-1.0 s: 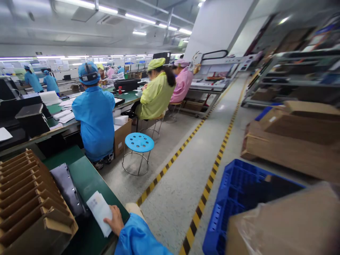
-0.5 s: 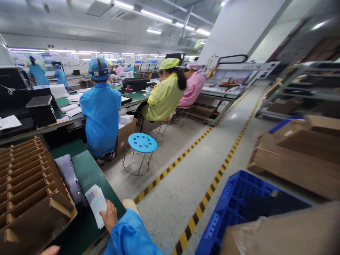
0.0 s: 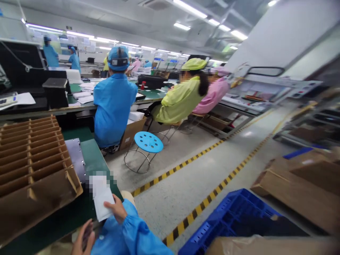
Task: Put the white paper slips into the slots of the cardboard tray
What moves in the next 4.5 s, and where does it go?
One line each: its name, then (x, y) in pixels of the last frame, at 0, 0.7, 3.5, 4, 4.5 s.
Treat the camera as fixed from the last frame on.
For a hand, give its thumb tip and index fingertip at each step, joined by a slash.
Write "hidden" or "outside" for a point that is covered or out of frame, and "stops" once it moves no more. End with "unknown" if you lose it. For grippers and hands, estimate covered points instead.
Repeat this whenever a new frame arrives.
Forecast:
stack of white paper slips: (103, 200) (104, 230) hidden hidden (85, 232)
right hand: (103, 204)/(107, 198) (111, 234)/(112, 223) unknown

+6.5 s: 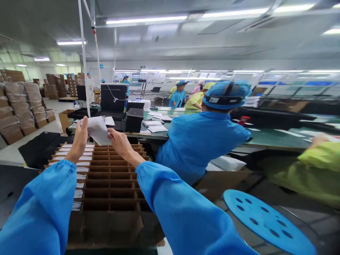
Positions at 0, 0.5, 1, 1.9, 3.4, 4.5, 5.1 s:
stack of white paper slips: (97, 130) (93, 133) (98, 132) (102, 135) (104, 141) (102, 141) (104, 144)
right hand: (110, 136)/(106, 131) (103, 138)/(99, 135) (105, 138)/(103, 135) (105, 136)/(106, 128) (108, 140)/(105, 141) (106, 142)/(106, 144) (109, 142)/(108, 143)

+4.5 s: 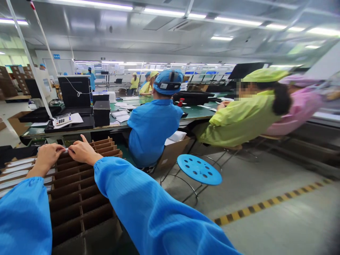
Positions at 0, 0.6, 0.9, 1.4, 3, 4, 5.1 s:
stack of white paper slips: hidden hidden hidden hidden (155, 221) (158, 233) (194, 246)
left hand: (65, 150)/(64, 151) (65, 153)/(64, 153) (65, 154)/(64, 154) (65, 154)/(64, 154) (159, 242)/(147, 232) (155, 235)/(149, 235) (187, 249)/(182, 250)
right hand: (69, 151)/(71, 153) (74, 150)/(74, 151) (72, 151)/(73, 153) (71, 151)/(72, 155) (168, 231)/(166, 222) (163, 241)/(163, 232) outside/(195, 241)

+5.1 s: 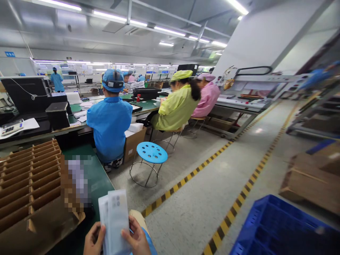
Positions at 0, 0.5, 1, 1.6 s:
stack of white paper slips: (115, 222) (114, 226) (113, 229) (111, 232)
right hand: (122, 232)/(122, 218) (123, 238)/(123, 225) (121, 240)/(121, 227) (116, 244)/(116, 228)

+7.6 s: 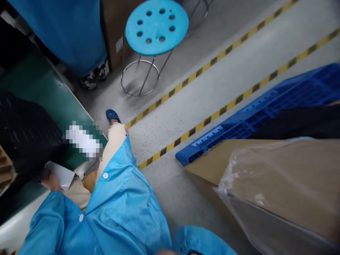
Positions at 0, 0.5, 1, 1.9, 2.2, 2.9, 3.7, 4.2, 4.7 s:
stack of white paper slips: (84, 140) (84, 140) (84, 140) (80, 150) (85, 154) (64, 191) (70, 199) (65, 185) (60, 186)

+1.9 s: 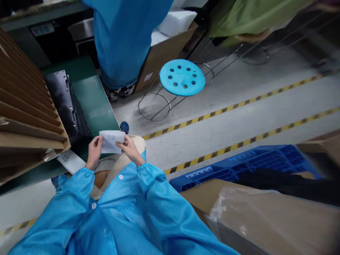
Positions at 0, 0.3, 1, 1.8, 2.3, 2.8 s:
stack of white paper slips: (112, 142) (120, 145) (118, 165) (87, 183) (74, 172) (73, 170)
left hand: (103, 137)/(105, 138) (107, 139)/(106, 136) (112, 155)/(118, 154) (63, 180)/(68, 176) unknown
right hand: (115, 141)/(119, 140) (127, 145)/(129, 139) (135, 171)/(128, 176) (86, 181)/(87, 172) (73, 169)/(73, 162) (73, 171)/(74, 167)

